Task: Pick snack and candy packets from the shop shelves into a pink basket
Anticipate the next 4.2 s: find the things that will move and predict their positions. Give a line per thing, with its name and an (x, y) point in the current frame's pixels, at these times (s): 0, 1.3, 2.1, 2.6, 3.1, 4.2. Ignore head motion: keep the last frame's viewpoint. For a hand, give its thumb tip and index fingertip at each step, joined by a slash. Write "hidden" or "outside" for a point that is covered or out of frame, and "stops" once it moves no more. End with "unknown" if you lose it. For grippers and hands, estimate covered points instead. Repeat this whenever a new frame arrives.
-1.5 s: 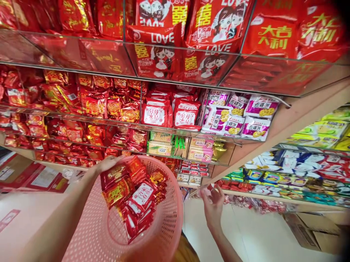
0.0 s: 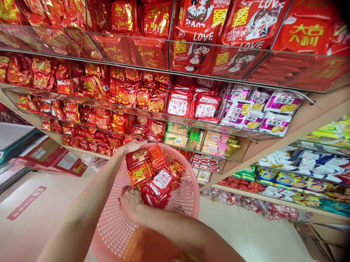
pink plastic basket: (147, 204) (146, 196) (149, 197) stops
left hand: (148, 143)/(144, 151) (151, 140)/(145, 150) (155, 140)/(151, 146) (153, 141)/(146, 151) (151, 141)/(147, 148) (152, 140)/(149, 145)
right hand: (123, 202)/(126, 189) (133, 209)/(130, 204) (129, 201)/(124, 190) (125, 204)/(123, 202) (126, 206)/(124, 206) (125, 190)/(124, 185)

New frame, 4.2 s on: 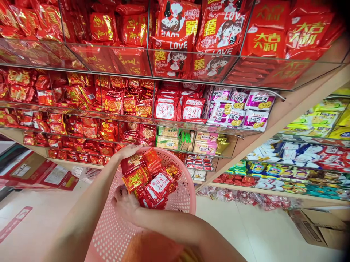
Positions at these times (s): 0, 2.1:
pink plastic basket: (143, 207) (142, 195)

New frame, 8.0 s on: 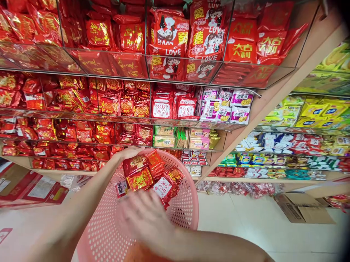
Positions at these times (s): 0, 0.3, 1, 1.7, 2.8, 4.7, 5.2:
pink plastic basket: (139, 210) (146, 210) (198, 210) (252, 216) hidden hidden hidden
small red and white snack packets: (121, 188) (131, 185) (182, 173) (226, 174) hidden hidden hidden
left hand: (146, 147)/(144, 151) (158, 147)/(155, 150) unknown
right hand: (133, 213)/(127, 195) (194, 184)/(197, 174) (254, 249)/(237, 222) outside/(295, 237) unknown

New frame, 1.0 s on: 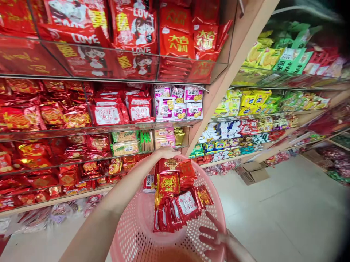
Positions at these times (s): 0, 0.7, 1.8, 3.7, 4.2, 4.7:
pink plastic basket: (168, 217) (216, 202) hidden hidden hidden (199, 196)
small red and white snack packets: (149, 182) (193, 169) hidden hidden hidden hidden
small red and white snack packets: hidden hidden hidden (193, 158) (189, 162) (184, 166)
right hand: (216, 240)/(204, 215) (266, 229)/(246, 208) unknown

